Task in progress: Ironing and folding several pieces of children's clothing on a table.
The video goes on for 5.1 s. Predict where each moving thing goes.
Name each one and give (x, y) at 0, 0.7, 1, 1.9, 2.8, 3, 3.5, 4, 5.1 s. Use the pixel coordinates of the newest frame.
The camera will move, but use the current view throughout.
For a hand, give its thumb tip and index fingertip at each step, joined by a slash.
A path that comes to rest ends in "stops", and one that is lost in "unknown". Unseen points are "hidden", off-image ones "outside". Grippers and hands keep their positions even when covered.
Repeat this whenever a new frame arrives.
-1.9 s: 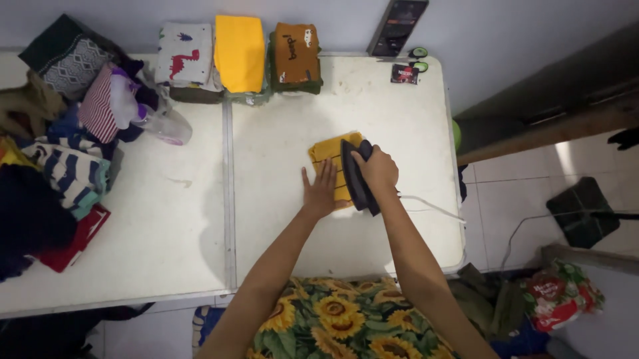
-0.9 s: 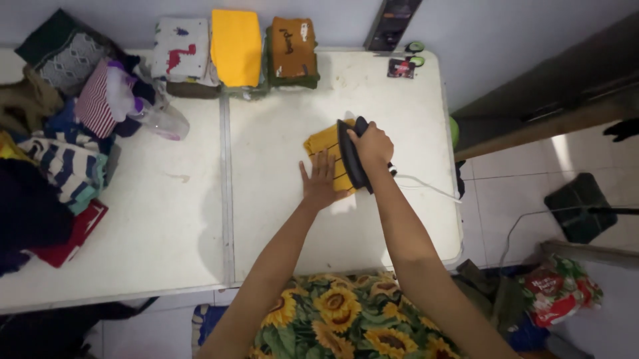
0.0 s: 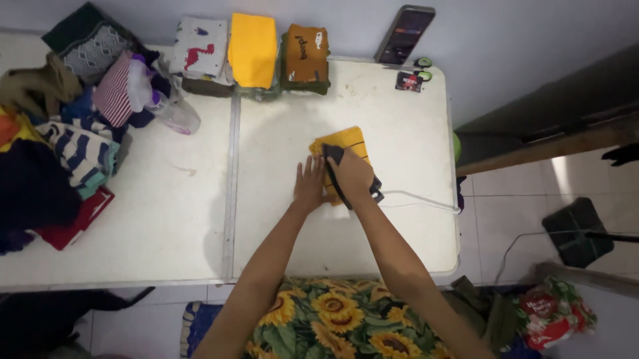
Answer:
black clothes iron: (344, 177) (347, 180) (346, 163) (431, 152) (437, 108) (438, 106) (444, 116) (429, 110) (429, 110)
mustard yellow garment with thin black stripes: (341, 164) (351, 156) (351, 156) (351, 156) (351, 156) (351, 156) (351, 156) (338, 157) (346, 176)
left hand: (337, 200)/(322, 157) (338, 209)/(324, 154) (340, 206)/(325, 153) (343, 202)/(325, 150) (342, 205)/(319, 154) (342, 205)/(318, 154) (341, 202)/(317, 153) (347, 194)/(345, 161) (318, 174)/(312, 170)
right hand: (327, 159)/(344, 156) (331, 163)/(351, 164) (331, 143)/(351, 142) (437, 134)/(439, 141) (465, 98)/(454, 103) (467, 99)/(454, 110) (478, 116)/(462, 120) (476, 127)/(471, 128) (330, 199)/(351, 178)

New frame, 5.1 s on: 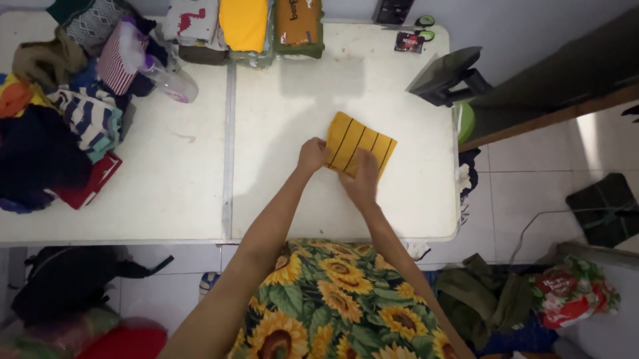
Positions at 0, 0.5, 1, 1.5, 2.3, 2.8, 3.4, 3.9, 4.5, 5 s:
mustard yellow garment with thin black stripes: (359, 147) (361, 149) (356, 150) (355, 147) (354, 146) (353, 148) (353, 149) (364, 148) (350, 146) (340, 156)
left hand: (331, 147)/(325, 144) (337, 130)/(334, 120) (342, 121)/(339, 119) (343, 108)/(353, 121) (347, 133)/(343, 126) (334, 138)/(328, 127) (359, 176)/(359, 141) (361, 191)/(358, 156) (355, 195)/(349, 177) (327, 184)/(325, 166)
right hand: (343, 169)/(364, 148) (350, 153)/(353, 141) (357, 151)/(352, 154) (362, 150)/(354, 152) (370, 152)/(372, 142) (355, 164)/(370, 146) (375, 155)/(392, 153) (383, 150)/(397, 146) (345, 140)/(347, 133) (348, 147)/(357, 143)

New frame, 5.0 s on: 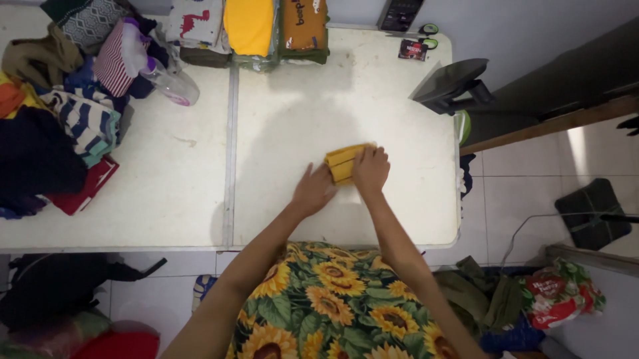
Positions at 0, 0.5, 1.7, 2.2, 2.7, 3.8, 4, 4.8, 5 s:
mustard yellow garment with thin black stripes: (350, 164) (341, 167) (344, 161) (346, 166) (324, 182) (329, 159) (313, 103) outside outside
left hand: (335, 190)/(333, 172) (342, 175)/(342, 154) (354, 172)/(363, 151) (334, 185)/(322, 159) (323, 182)/(313, 176) (242, 169)/(218, 160) (238, 166)/(217, 157) (234, 163)/(218, 153) (233, 161)/(216, 152)
right hand: (357, 153)/(366, 149) (345, 166)/(347, 151) (358, 165)/(363, 149) (346, 160)/(359, 153) (333, 174)/(338, 183) (337, 154)/(334, 151) (323, 99)/(319, 93) outside outside

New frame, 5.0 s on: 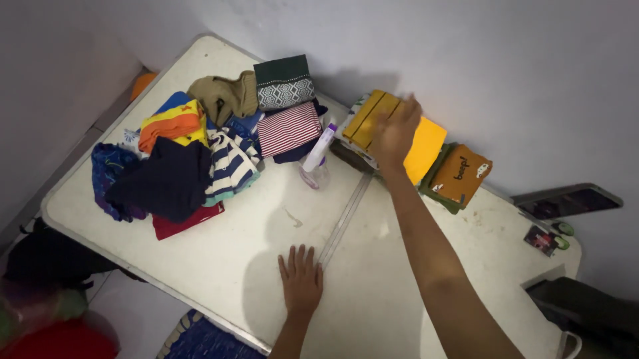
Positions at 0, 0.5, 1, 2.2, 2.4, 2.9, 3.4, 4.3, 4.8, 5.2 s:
red and white striped shirt: (289, 129) (289, 129) (289, 129) (269, 157) (278, 237) (457, 318) (455, 322) (426, 308) (423, 308) (402, 301)
left hand: (319, 264)/(309, 247) (319, 263)/(310, 245) (324, 258)/(314, 240) (325, 258)/(317, 241) (327, 257)/(316, 244) (323, 267)/(315, 247) (320, 265)/(311, 246) (309, 274)/(312, 263) (342, 287)/(346, 279) (327, 281)/(326, 268)
right hand: (380, 114)/(406, 98) (348, 126)/(373, 100) (330, 201)/(334, 189) (278, 182)/(279, 177) (309, 237)/(304, 225) (480, 332)/(482, 345) (418, 323)/(426, 327) (427, 310)/(423, 303) (382, 295)/(394, 277) (415, 314)/(417, 304)

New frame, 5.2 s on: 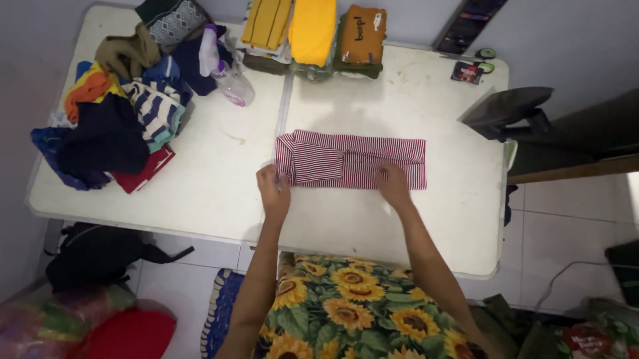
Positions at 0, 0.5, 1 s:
red and white striped shirt: (350, 162) (355, 159) (377, 157)
left hand: (281, 174)/(277, 164) (321, 175)/(313, 157) (334, 176)/(335, 158)
right hand: (377, 173)/(377, 165) (420, 181)/(428, 174) (430, 179)/(439, 160)

